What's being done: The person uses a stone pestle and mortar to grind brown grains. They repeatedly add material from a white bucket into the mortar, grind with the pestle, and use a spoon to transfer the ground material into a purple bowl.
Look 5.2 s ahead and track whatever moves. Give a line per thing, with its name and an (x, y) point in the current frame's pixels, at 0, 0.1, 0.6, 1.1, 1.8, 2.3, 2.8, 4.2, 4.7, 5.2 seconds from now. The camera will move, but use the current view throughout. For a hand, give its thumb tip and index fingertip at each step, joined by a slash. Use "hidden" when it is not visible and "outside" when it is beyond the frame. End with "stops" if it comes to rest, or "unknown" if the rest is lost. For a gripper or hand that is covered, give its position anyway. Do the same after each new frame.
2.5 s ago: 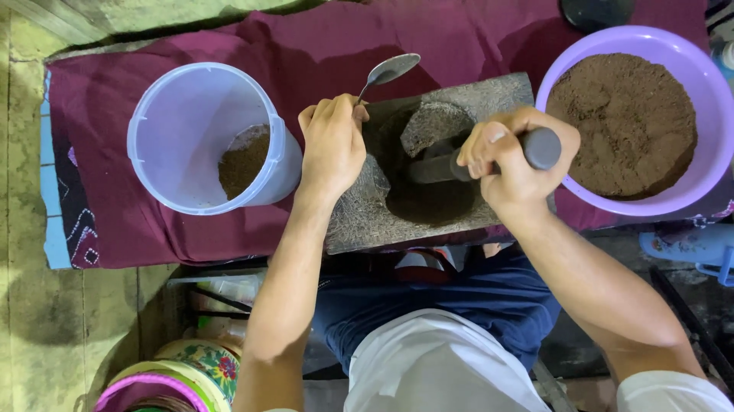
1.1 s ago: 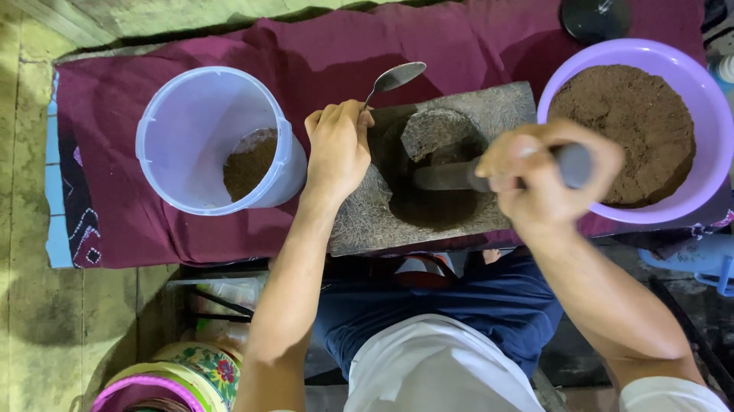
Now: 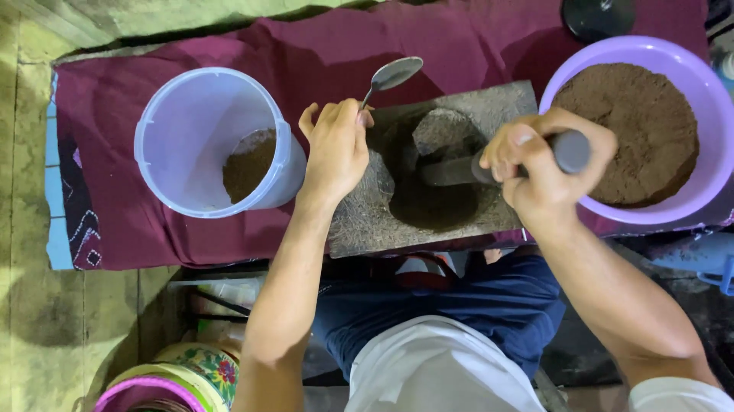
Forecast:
dark grey pestle: (491, 167) (511, 166) (509, 174) (495, 179) (508, 182) (476, 177) (476, 170) (498, 184) (481, 168) (479, 160)
metal spoon: (374, 87) (374, 86) (375, 85) (376, 86) (376, 85) (376, 86) (377, 87) (376, 87) (374, 85) (467, 73)
left hand: (359, 117)/(366, 130) (359, 115)/(369, 129) (362, 113)/(369, 126) (360, 115)/(368, 124) (363, 113)/(370, 124) (363, 113)/(368, 125) (364, 114)/(370, 123) (364, 113)/(369, 123) (363, 110)/(369, 123) (450, 91)/(451, 114)
right hand: (514, 125)/(511, 164) (560, 137)/(582, 121) (536, 141)/(552, 140) (509, 144)/(528, 181) (548, 158)/(575, 145) (487, 146)/(496, 176) (493, 133)/(502, 170) (528, 145)/(532, 177) (495, 125)/(503, 167) (460, 128)/(449, 77)

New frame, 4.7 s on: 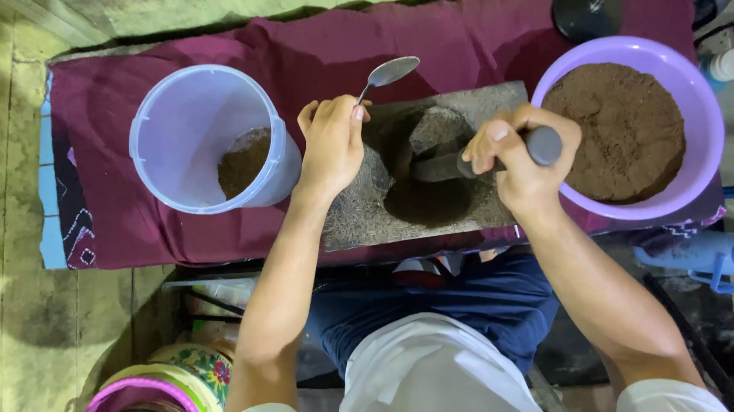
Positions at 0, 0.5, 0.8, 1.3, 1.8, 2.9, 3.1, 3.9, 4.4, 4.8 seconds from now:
dark grey pestle: (473, 161) (471, 152) (470, 144) (378, 147) (312, 183) (311, 187) stops
metal spoon: (369, 84) (458, 69) (478, 50) (529, 63) (491, 143) (459, 145) (445, 147) (452, 138) (443, 140) (444, 139)
left hand: (359, 108)/(365, 121) (442, 87)/(444, 110) (425, 150)/(417, 128) (398, 109)/(400, 110) (208, 174)/(234, 177) (219, 191)/(238, 196) stops
right hand: (486, 119)/(494, 160) (451, 121)/(440, 72) (458, 120)/(458, 42) (520, 73)/(514, 63) (497, 148)/(483, 133) (467, 153)/(457, 147) (450, 156)/(442, 151) (458, 143)/(449, 138) (450, 145)/(437, 136) (449, 149)/(434, 142)

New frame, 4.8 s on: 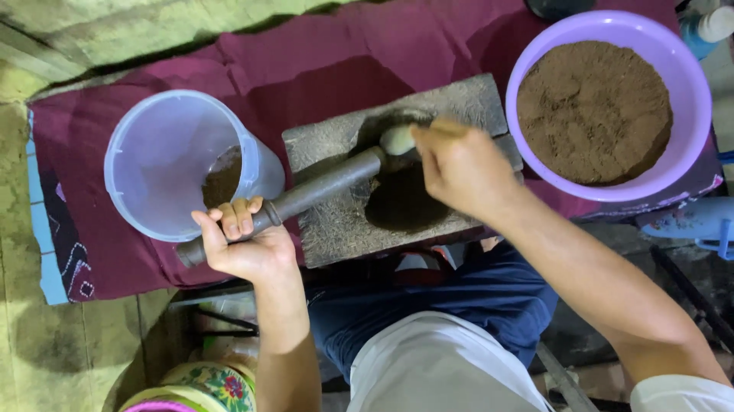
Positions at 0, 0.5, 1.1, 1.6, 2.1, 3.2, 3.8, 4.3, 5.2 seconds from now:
metal spoon: (415, 141) (416, 143) (428, 156) (434, 139) (427, 128) (418, 146) (404, 139) (419, 140) (420, 140)
left hand: (196, 217)/(214, 221) (190, 224)/(211, 220) (193, 224)/(217, 221) (199, 222)/(217, 218) (234, 213)/(216, 209) stops
right hand: (422, 151)/(406, 145) (424, 154)/(413, 140) (435, 163)/(425, 156) (443, 151)/(427, 138) (439, 140)/(426, 125) (431, 156)/(418, 140) (419, 145)/(405, 135) (430, 148)/(419, 137) (428, 153)/(419, 137)

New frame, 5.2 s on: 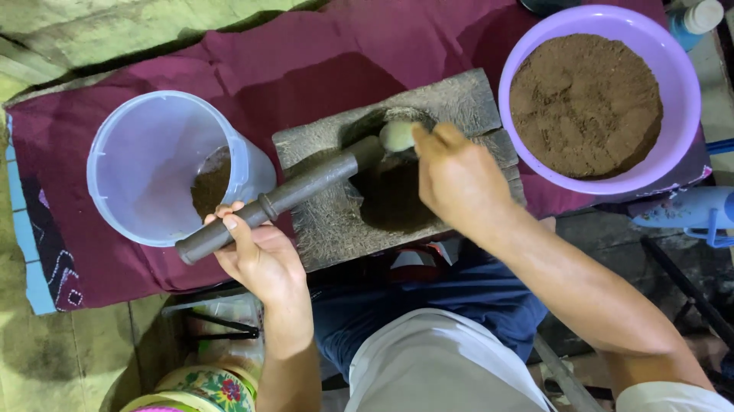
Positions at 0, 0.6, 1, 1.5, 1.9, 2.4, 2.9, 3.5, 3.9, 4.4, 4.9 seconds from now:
dark grey pestle: (281, 200) (281, 203) (282, 201) (280, 202) (281, 202) (281, 203) (281, 203) (288, 209) (302, 217) (297, 213) (287, 217)
metal spoon: (415, 138) (411, 149) (410, 150) (389, 138) (402, 134) (415, 140) (416, 130) (431, 127) (422, 149) (442, 145) (444, 159)
left hand: (228, 218)/(213, 220) (228, 220)/(211, 221) (229, 221)/(212, 222) (228, 221)/(211, 222) (228, 222)/(211, 224) (229, 222)/(214, 223) (230, 223)/(214, 223) (186, 242)/(214, 243) (211, 242)/(229, 260) (206, 236)/(228, 252) (197, 241)/(227, 248)
right hand: (424, 152)/(414, 135) (420, 162)/(412, 144) (422, 165)/(413, 148) (406, 145)/(389, 133) (419, 135)/(406, 126) (426, 153)/(415, 143) (433, 135)/(423, 130) (450, 134)/(438, 129) (441, 156)/(425, 145) (461, 162)/(448, 148) (491, 173)/(471, 169)

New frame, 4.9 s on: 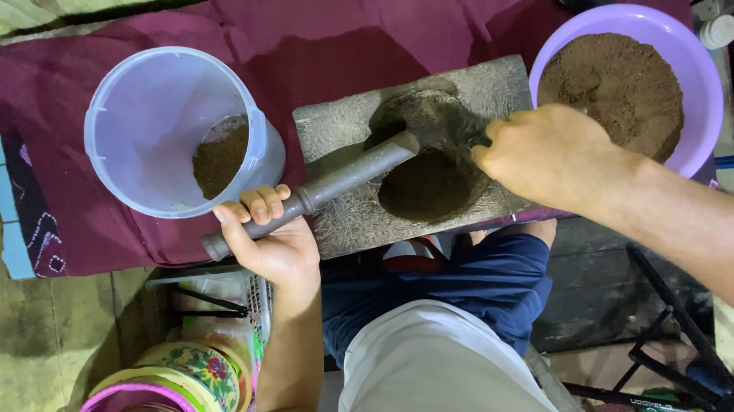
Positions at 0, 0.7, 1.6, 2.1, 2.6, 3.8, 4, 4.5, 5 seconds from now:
dark grey pestle: (313, 195) (314, 194) (314, 193) (316, 194) (307, 183) (308, 176) stops
metal spoon: (476, 149) (475, 143) (475, 145) (474, 139) (470, 132) (423, 160) (428, 141) (435, 156) (445, 152)
left hand: (217, 213)/(247, 223) (217, 211)/(249, 223) (214, 212)/(245, 224) (217, 215)/(248, 225) (263, 215)/(231, 203) (261, 201)/(233, 194) stops
right hand: (525, 168)/(503, 161) (520, 156)/(508, 159) (510, 162)/(504, 164) (511, 151)/(505, 146) (504, 160)/(500, 154) (458, 170)/(462, 174) (465, 141)/(465, 152) (464, 150)/(461, 158) (486, 170)/(483, 170)

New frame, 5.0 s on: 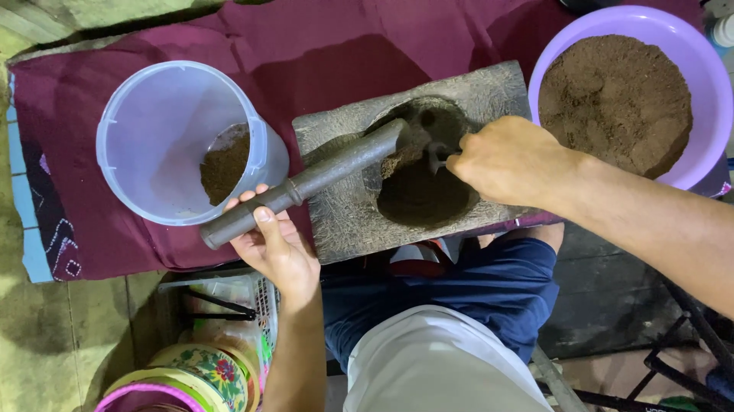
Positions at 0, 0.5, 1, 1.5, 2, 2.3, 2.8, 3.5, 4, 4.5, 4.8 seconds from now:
metal spoon: (443, 158) (439, 139) (407, 152) (432, 152) (431, 154) (434, 114) (423, 153) (439, 125) (434, 126) (437, 157) (436, 170)
right hand: (484, 176)/(481, 176) (489, 147)/(483, 147) (436, 149)/(447, 155) (475, 154)/(468, 142) (477, 155)/(465, 147) (471, 131)/(469, 139) (458, 155)/(456, 151) (475, 126)/(478, 128) (472, 123)/(472, 129) (471, 161)/(466, 163) (460, 169)/(463, 169)

